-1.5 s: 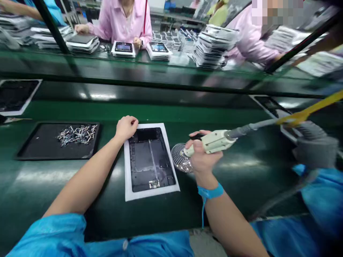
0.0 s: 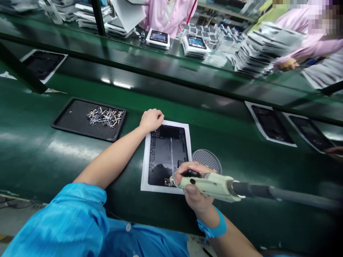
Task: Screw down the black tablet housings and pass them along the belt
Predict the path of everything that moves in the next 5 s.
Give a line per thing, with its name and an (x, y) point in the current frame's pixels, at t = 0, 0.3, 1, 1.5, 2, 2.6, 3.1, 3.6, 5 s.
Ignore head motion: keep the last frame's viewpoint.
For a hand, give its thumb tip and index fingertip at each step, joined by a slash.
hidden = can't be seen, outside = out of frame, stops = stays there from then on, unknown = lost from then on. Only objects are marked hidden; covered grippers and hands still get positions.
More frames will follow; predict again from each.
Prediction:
black tablet housing on white sheet: (168, 156) (182, 162) (216, 175) (217, 142) (178, 84) (168, 67) stops
pale green electric screwdriver: (209, 186) hidden hidden hidden hidden hidden (266, 146) stops
round perforated screw dish: (206, 163) (206, 163) (206, 163) (206, 163) (206, 163) (206, 163) (206, 163) hidden (219, 157)
left hand: (161, 116)/(162, 120) (158, 115)/(160, 117) (140, 160)/(140, 166) (150, 119)/(143, 123) (143, 98)/(142, 96) (165, 137)/(165, 138) (167, 135)/(165, 138) stops
right hand: (188, 184)/(192, 167) (233, 161)/(235, 154) (233, 152)/(235, 148) (234, 151)/(235, 147) (232, 150)/(234, 146) (232, 149)/(226, 141) (211, 142)/(208, 146) unknown

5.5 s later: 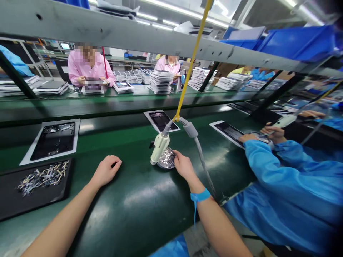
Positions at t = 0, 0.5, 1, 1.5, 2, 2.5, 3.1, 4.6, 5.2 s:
round perforated screw dish: (167, 159) (169, 156) (167, 156) (167, 158) (162, 159) (168, 156) (162, 165) (164, 185) (164, 185)
right hand: (177, 157)/(174, 150) (178, 157)/(175, 150) (178, 156)/(175, 150) (178, 158)/(175, 153) (157, 174)/(162, 149) (159, 168)/(167, 150) (158, 175)/(165, 155) (160, 201)/(158, 178) (171, 177)/(170, 186)

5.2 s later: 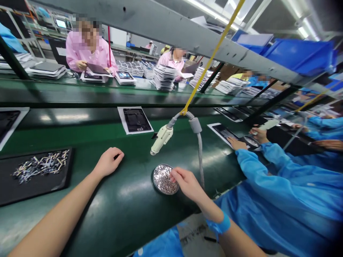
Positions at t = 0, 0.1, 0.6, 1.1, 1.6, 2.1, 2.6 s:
right hand: (172, 172)/(170, 180) (166, 173)/(170, 182) (165, 172)/(165, 178) (171, 166)/(167, 168) (158, 197)/(153, 179) (161, 187)/(158, 171) (162, 190)/(158, 171)

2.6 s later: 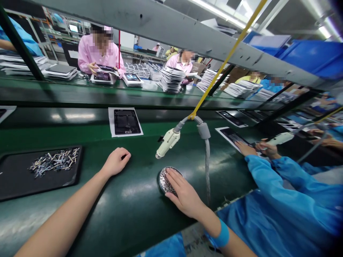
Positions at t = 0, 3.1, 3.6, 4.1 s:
right hand: (168, 192)/(164, 173) (155, 180)/(157, 167) (163, 214)/(159, 185) (179, 170)/(174, 180)

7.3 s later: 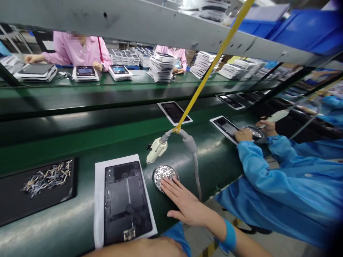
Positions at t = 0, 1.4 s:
right hand: (167, 213)/(160, 185) (161, 170)/(159, 175)

